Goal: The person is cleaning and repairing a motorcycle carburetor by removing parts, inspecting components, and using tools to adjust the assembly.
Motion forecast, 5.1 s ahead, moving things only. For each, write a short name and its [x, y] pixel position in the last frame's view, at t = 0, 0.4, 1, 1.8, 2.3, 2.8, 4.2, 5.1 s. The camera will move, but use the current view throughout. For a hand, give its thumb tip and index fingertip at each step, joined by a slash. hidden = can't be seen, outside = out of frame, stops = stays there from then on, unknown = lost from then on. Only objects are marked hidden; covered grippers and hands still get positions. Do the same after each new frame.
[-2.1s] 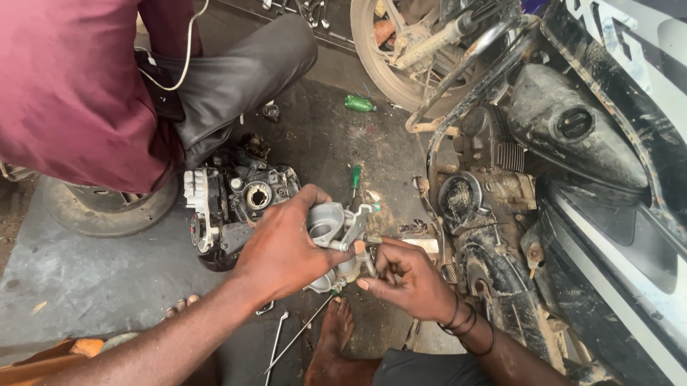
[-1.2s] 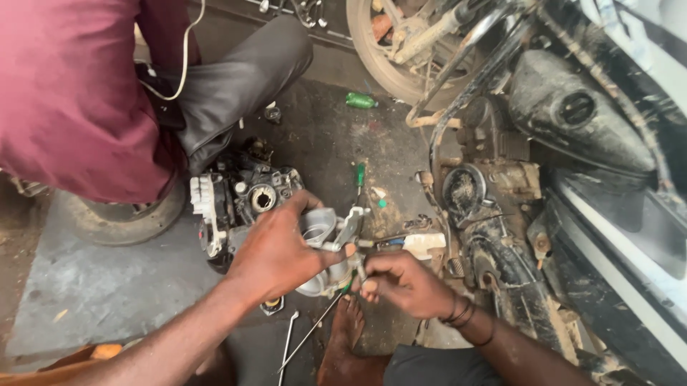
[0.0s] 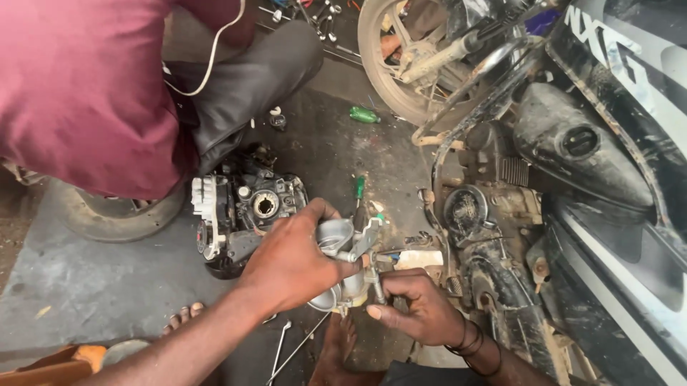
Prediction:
silver carburetor body: [343, 257] [349, 257] [347, 256] [350, 248] [359, 249] [357, 248] [360, 245] [362, 249]
spring-loaded adjusting screw: [378, 287] [380, 289] [383, 286] [378, 276] [380, 281] [378, 283] [392, 283] [397, 288]
left hand: [356, 272]/[334, 225] [357, 275]/[340, 225] [358, 272]/[342, 221] [355, 267]/[342, 218] [362, 279]/[351, 220] [356, 275]/[349, 215] [366, 262]/[349, 210] [372, 277]/[358, 209]
right hand: [373, 315]/[384, 313] [384, 307]/[372, 316] [391, 298]/[367, 309] [374, 296]/[381, 290] [371, 301]/[367, 291] [376, 301]/[369, 300] [400, 300]/[375, 313] [402, 298]/[389, 317]

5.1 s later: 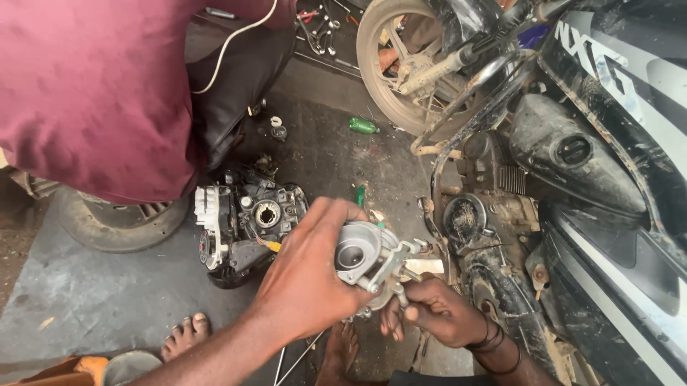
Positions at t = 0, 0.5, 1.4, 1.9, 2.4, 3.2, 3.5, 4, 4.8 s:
silver carburetor body: [368, 261] [371, 260] [362, 261] [349, 251] [352, 252] [357, 256] [356, 253] [358, 256] [354, 241]
spring-loaded adjusting screw: [403, 299] [413, 303] [401, 305] [381, 292] [386, 283] [394, 291] [390, 284] [392, 289] [392, 274]
left hand: [378, 289]/[363, 222] [391, 276]/[362, 225] [375, 282]/[356, 227] [363, 263]/[342, 220] [361, 273]/[342, 222] [364, 279]/[347, 222] [365, 281]/[348, 224] [367, 278]/[350, 223] [363, 262]/[347, 212]
right hand: [408, 309]/[396, 328] [432, 301]/[406, 319] [413, 312]/[397, 335] [389, 299]/[374, 310] [383, 298]/[382, 292] [399, 299]/[378, 306] [390, 303]/[380, 309] [396, 308]/[379, 315] [393, 292]/[392, 287]

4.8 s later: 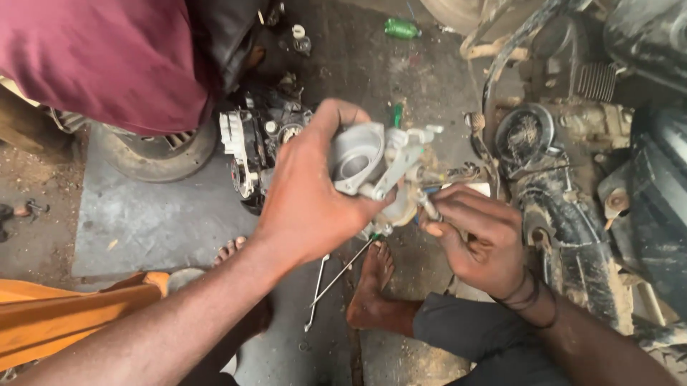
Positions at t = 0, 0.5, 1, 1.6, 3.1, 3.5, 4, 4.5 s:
silver carburetor body: [379, 169] [394, 166] [390, 173] [391, 169] [382, 176] [385, 183] [394, 190] [380, 184]
spring-loaded adjusting screw: [429, 208] [445, 210] [438, 213] [442, 212] [435, 205] [433, 221] [440, 236] [433, 223]
left hand: [390, 194]/[370, 134] [402, 197]/[386, 129] [403, 196]/[387, 132] [413, 195]/[387, 130] [396, 191]/[367, 139] [401, 210]/[381, 143] [404, 214]/[386, 147] [398, 200]/[374, 149]
right hand: [429, 228]/[430, 222] [442, 231]/[429, 240] [443, 236]/[427, 246] [446, 234]/[428, 244] [435, 222]/[428, 216] [436, 240]/[423, 249] [449, 247]/[422, 259] [435, 236]/[428, 238]

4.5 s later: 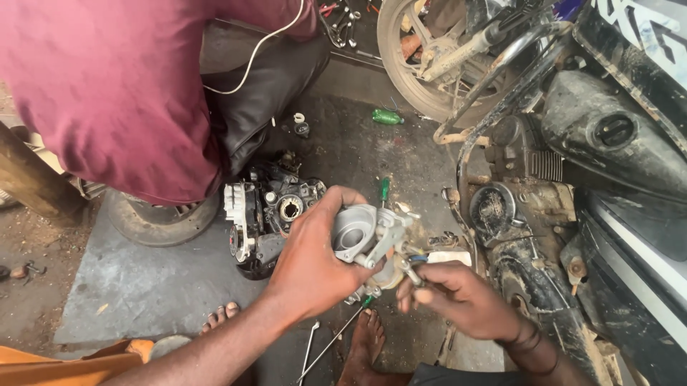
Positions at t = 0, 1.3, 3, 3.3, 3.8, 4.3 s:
silver carburetor body: [367, 241] [367, 247] [353, 240] stops
spring-loaded adjusting screw: [413, 277] [405, 283] [402, 269] stops
left hand: [382, 255]/[362, 212] [370, 268]/[357, 216] [375, 245]/[349, 205] stops
right hand: [415, 289]/[409, 291] [394, 298]/[420, 296] unknown

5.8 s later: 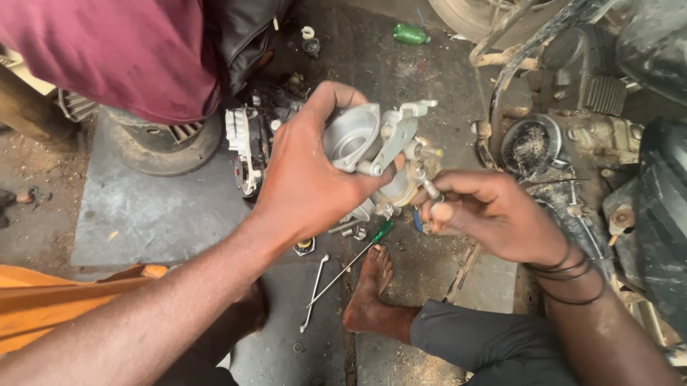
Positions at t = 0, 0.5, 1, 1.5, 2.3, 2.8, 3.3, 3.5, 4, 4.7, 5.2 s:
silver carburetor body: [376, 152] [373, 146] [373, 146] [376, 145] [377, 147] [379, 149] [376, 150] [369, 149] [357, 139] [355, 110] [370, 123]
spring-loaded adjusting screw: [430, 189] hidden hidden hidden [442, 206] [519, 178] [399, 222] [364, 232] stops
left hand: [400, 162]/[365, 113] [399, 159]/[364, 109] [398, 159]/[362, 109] [403, 157]/[365, 107] [400, 161]/[369, 109] [400, 161]/[370, 111] [382, 133]/[363, 119] [382, 135]/[364, 121] [372, 147]/[337, 102] [341, 88]/[329, 87] [346, 85]/[379, 96]
right hand: [432, 214]/[430, 206] [437, 205]/[436, 195] [431, 201]/[432, 191] [436, 199]/[432, 194] [434, 205]/[430, 191] [433, 212]/[425, 199] [404, 225]/[399, 217] [383, 246]/[383, 246] [354, 234]/[356, 236] [415, 147]/[419, 132] [438, 181]/[450, 129]

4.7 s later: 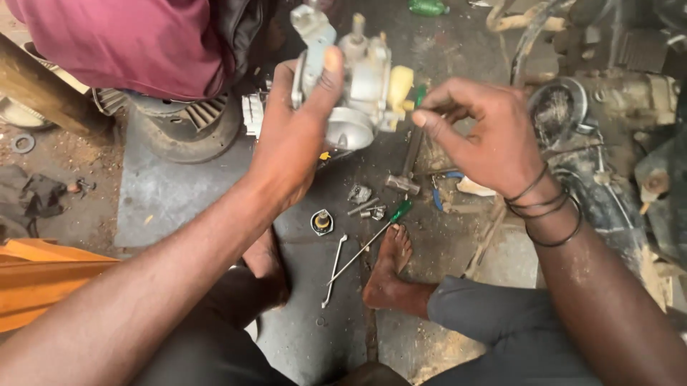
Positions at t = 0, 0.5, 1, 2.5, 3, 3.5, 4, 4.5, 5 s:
silver carburetor body: [354, 86] [364, 96] [379, 99] hidden [342, 120] [346, 107] [343, 75] [369, 109] [389, 123]
black throttle slide with diaphragm and needle: [322, 221] [322, 221] [322, 221] [322, 221] [320, 209] [363, 177] [541, 85] [543, 121] [510, 135]
left hand: [335, 63]/[331, 67] [333, 56]/[376, 70] [356, 72]/[337, 57] unknown
right hand: [418, 121]/[422, 105] [430, 147]/[435, 92] [428, 168]/[439, 131] [384, 193]/[387, 192] [309, 231]/[319, 206] [357, 172]/[356, 170] [447, 110]/[459, 70] [552, 134]/[605, 57] [517, 163]/[542, 96]

